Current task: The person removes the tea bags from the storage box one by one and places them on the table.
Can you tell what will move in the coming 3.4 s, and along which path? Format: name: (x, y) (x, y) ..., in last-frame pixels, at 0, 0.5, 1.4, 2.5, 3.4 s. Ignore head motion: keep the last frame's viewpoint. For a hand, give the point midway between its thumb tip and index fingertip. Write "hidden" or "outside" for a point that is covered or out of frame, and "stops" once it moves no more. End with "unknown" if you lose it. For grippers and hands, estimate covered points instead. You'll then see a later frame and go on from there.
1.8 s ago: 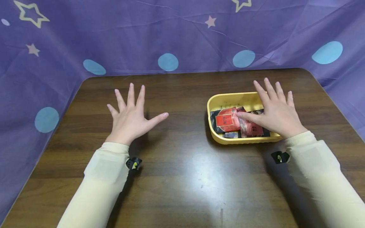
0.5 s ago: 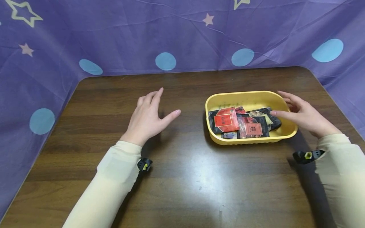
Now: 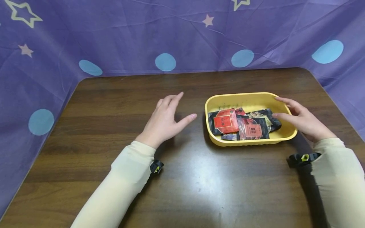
bright red and black tea bag: (223, 122) (223, 122) (231, 121) stops
left hand: (185, 103) (207, 112) (230, 119) (228, 119) (228, 116)

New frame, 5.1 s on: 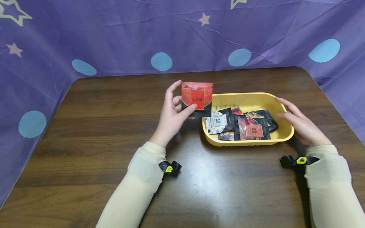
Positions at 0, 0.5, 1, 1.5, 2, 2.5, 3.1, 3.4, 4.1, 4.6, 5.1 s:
bright red and black tea bag: (197, 99) (186, 100) (179, 107) (180, 118) (181, 121) (181, 121) (181, 122) (180, 123) stops
left hand: (184, 93) (175, 94) (171, 101) (173, 110) (174, 113) (174, 115) (176, 118) (177, 120) (175, 126) (179, 113) (193, 109)

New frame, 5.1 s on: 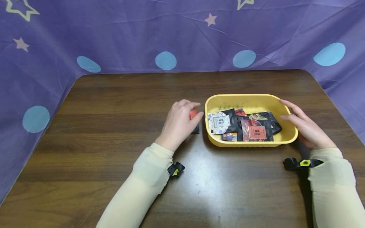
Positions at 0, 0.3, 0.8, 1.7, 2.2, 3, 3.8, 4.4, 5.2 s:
white and black tea bag: (222, 122) (222, 122) (222, 122) (231, 122) (232, 123) (234, 125) (227, 110) (209, 101) (192, 98)
left hand: (197, 109) (211, 110) (226, 114) (222, 122) (222, 114) (229, 121) (221, 103) (202, 94) (184, 91)

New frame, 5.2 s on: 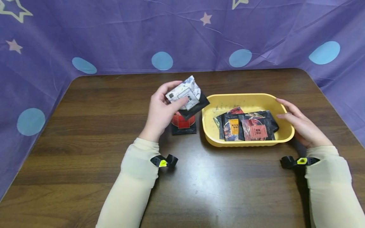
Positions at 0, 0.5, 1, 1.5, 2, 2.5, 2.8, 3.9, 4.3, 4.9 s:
white and black tea bag: (188, 98) (169, 100) (166, 107) (163, 114) (165, 117) (165, 119) stops
left hand: (180, 91) (161, 89) (156, 98) (154, 106) (156, 110) (157, 112) (157, 113) (156, 114) (156, 114) (156, 111)

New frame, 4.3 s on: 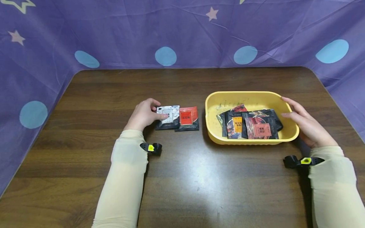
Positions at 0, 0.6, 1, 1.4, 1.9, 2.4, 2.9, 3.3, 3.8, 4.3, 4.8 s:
left hand: (159, 110) (159, 107) (162, 103) (178, 101) (212, 107) (233, 110) (249, 119) (249, 126) (249, 127) (251, 127) (255, 125)

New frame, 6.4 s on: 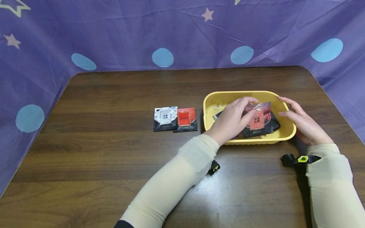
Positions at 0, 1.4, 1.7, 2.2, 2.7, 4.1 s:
dark red tea bag with pink label: (257, 120) (224, 100) (206, 92) (177, 89) (163, 95) (148, 114)
left hand: (253, 107) (212, 86) (194, 79) (167, 75) (152, 84) (139, 105)

